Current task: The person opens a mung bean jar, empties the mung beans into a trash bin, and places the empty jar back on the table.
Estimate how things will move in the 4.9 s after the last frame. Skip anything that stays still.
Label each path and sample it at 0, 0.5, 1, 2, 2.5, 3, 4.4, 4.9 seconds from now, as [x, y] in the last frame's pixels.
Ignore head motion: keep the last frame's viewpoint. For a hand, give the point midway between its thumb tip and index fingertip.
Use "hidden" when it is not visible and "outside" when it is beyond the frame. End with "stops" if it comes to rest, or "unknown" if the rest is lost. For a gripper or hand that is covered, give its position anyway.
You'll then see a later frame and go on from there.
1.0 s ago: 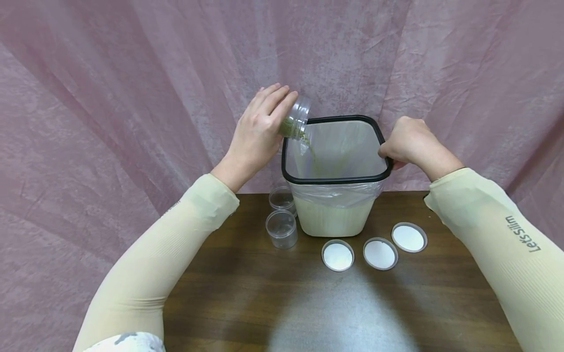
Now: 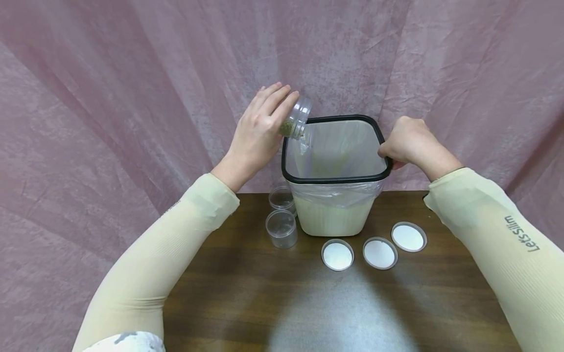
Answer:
clear plastic mung bean jar: [291, 114] [293, 115] [294, 114] [296, 113] [299, 112] [301, 115] [306, 128] [305, 128]
left hand: [283, 104] [286, 103] [288, 102] [291, 102] [297, 104] [298, 107] [300, 117] [300, 118]

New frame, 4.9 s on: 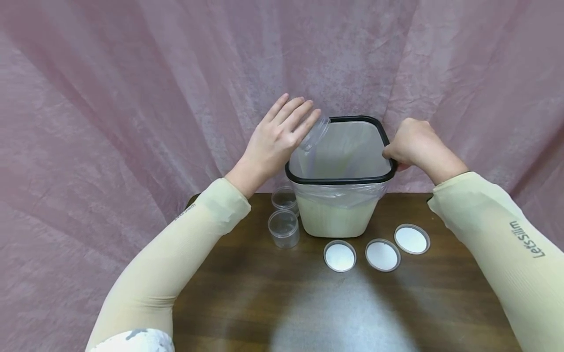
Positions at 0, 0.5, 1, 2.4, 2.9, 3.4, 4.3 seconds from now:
clear plastic mung bean jar: [309, 127] [307, 127] [307, 132] [239, 189] [251, 208] [255, 212] [257, 211]
left hand: [305, 117] [303, 120] [301, 128] [238, 186] [248, 206] [252, 211] unknown

